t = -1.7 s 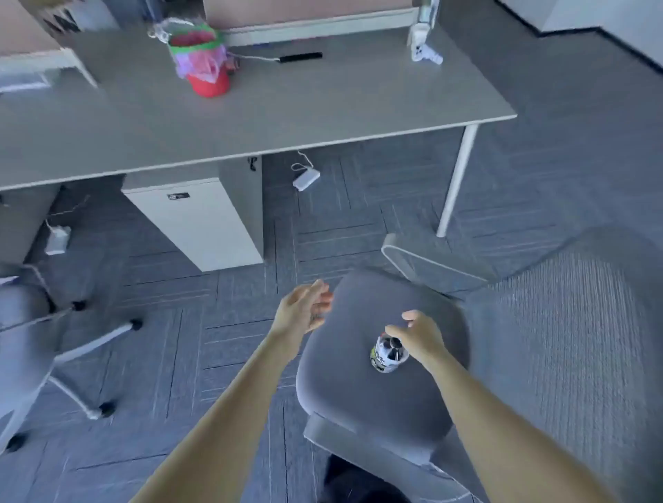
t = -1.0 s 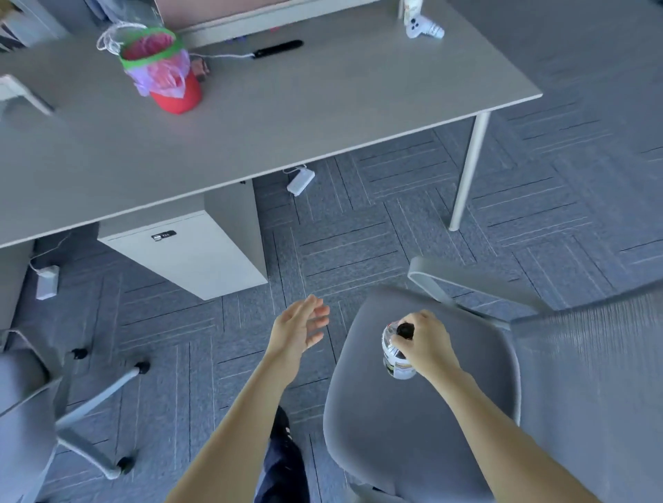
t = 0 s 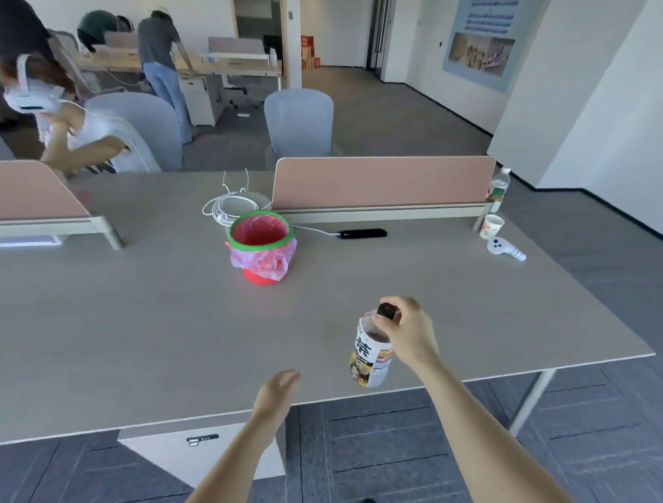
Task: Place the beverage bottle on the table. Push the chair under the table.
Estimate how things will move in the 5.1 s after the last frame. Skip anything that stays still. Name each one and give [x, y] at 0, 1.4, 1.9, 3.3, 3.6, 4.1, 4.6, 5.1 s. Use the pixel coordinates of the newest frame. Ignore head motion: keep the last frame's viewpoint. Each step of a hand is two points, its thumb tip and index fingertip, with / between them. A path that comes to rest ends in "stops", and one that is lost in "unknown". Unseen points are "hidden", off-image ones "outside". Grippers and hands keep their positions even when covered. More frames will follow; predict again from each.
beverage bottle with black cap: [372, 348] [372, 298] stops
gray mesh office chair: outside outside outside outside outside outside outside [581, 461]
left hand: [298, 378]/[301, 375] outside unknown

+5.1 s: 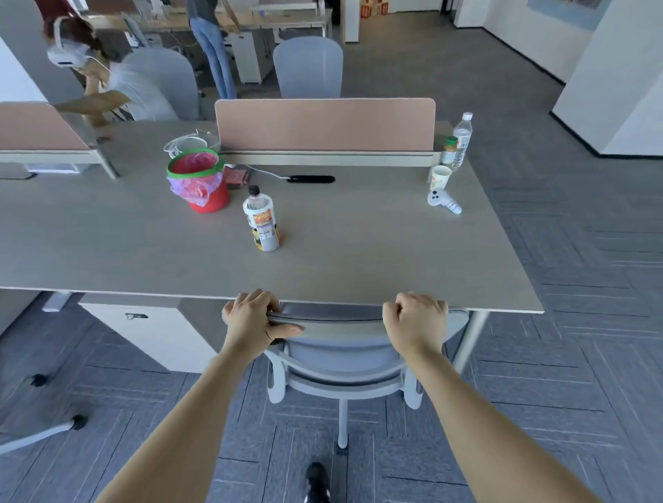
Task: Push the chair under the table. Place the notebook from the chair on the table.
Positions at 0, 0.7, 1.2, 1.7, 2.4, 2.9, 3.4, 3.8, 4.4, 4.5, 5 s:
gray mesh office chair: [342, 355] [347, 331] [315, 332] stops
left hand: [303, 324]/[274, 316] [300, 277]/[279, 264] [1, 342]/outside outside outside outside outside outside outside outside outside
right hand: [399, 309]/[406, 326] [375, 251]/[379, 265] [114, 275]/[127, 286] outside outside outside outside outside outside outside outside

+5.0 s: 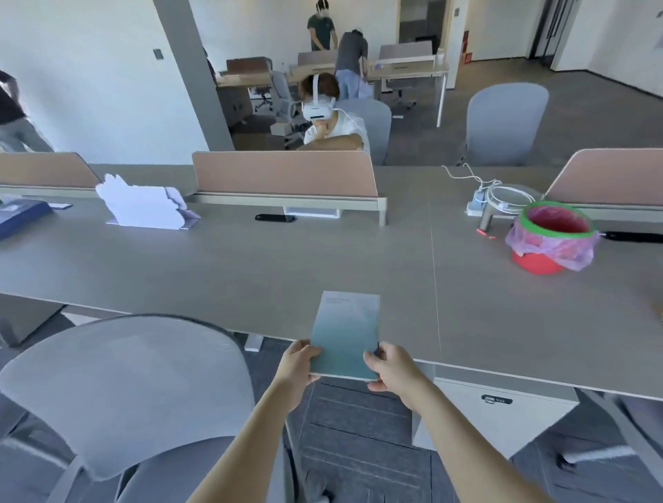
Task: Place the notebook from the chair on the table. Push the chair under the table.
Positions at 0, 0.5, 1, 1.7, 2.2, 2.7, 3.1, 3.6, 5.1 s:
small teal notebook: [346, 335] [347, 299] [347, 280] stops
gray mesh office chair: [145, 420] hidden hidden [192, 390] [184, 409] [228, 419] [236, 460] outside outside
left hand: [318, 353]/[320, 347] [325, 302]/[326, 303] [316, 282]/[317, 280] [177, 320]/[140, 316] [186, 312]/[168, 328] [245, 370]/[229, 361] [244, 427]/[224, 468] outside outside
right hand: [365, 354]/[369, 362] [357, 303]/[355, 304] [364, 279]/[366, 274] [242, 232]/[241, 238] [227, 257]/[227, 263] [198, 297]/[196, 303] [214, 366]/[242, 357] [252, 441]/[272, 444] outside

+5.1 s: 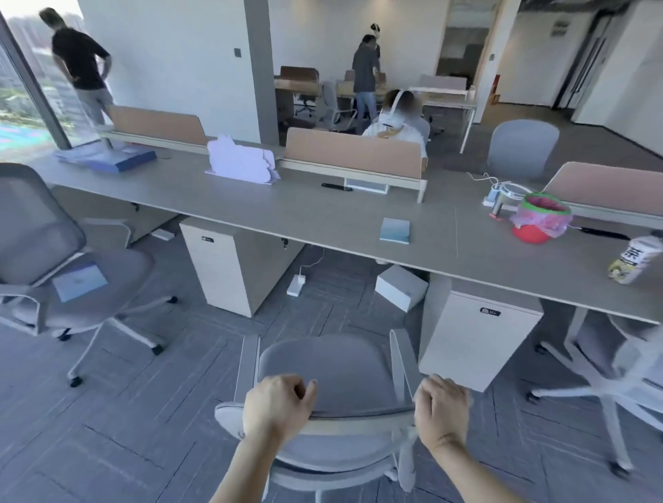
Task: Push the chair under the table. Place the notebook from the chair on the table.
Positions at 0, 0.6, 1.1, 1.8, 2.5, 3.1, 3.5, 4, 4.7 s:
gray mesh office chair: [329, 410] [344, 330] [353, 266] [350, 218] [346, 217] hidden hidden hidden hidden
left hand: [313, 383]/[291, 408] [311, 303]/[294, 315] [326, 246]/[312, 254] [336, 203]/[327, 209] [299, 184]/[298, 190] [115, 216]/[121, 223] [70, 234]/[77, 237] [46, 229]/[53, 231] [38, 255]/[41, 259]
right hand: [428, 394]/[425, 409] [407, 322]/[405, 332] [399, 263]/[398, 273] [391, 218]/[390, 220] [341, 190]/[342, 192] [164, 191]/[171, 197] [111, 202]/[118, 212] [88, 204]/[97, 216] [69, 235]/[76, 242]

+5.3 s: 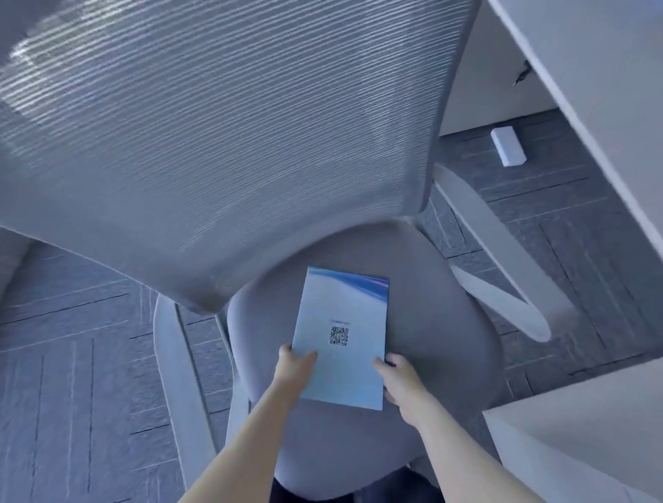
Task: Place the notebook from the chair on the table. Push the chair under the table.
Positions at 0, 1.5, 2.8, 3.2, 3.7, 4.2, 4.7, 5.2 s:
blue notebook with QR code: [341, 338] outside outside stops
office chair with dark gray mesh back: [316, 244] [316, 244] [316, 244] [340, 236] [337, 290] [335, 329] [336, 338] [359, 326]
left hand: [317, 355]/[304, 353] outside unknown
right hand: [373, 363]/[374, 373] outside unknown

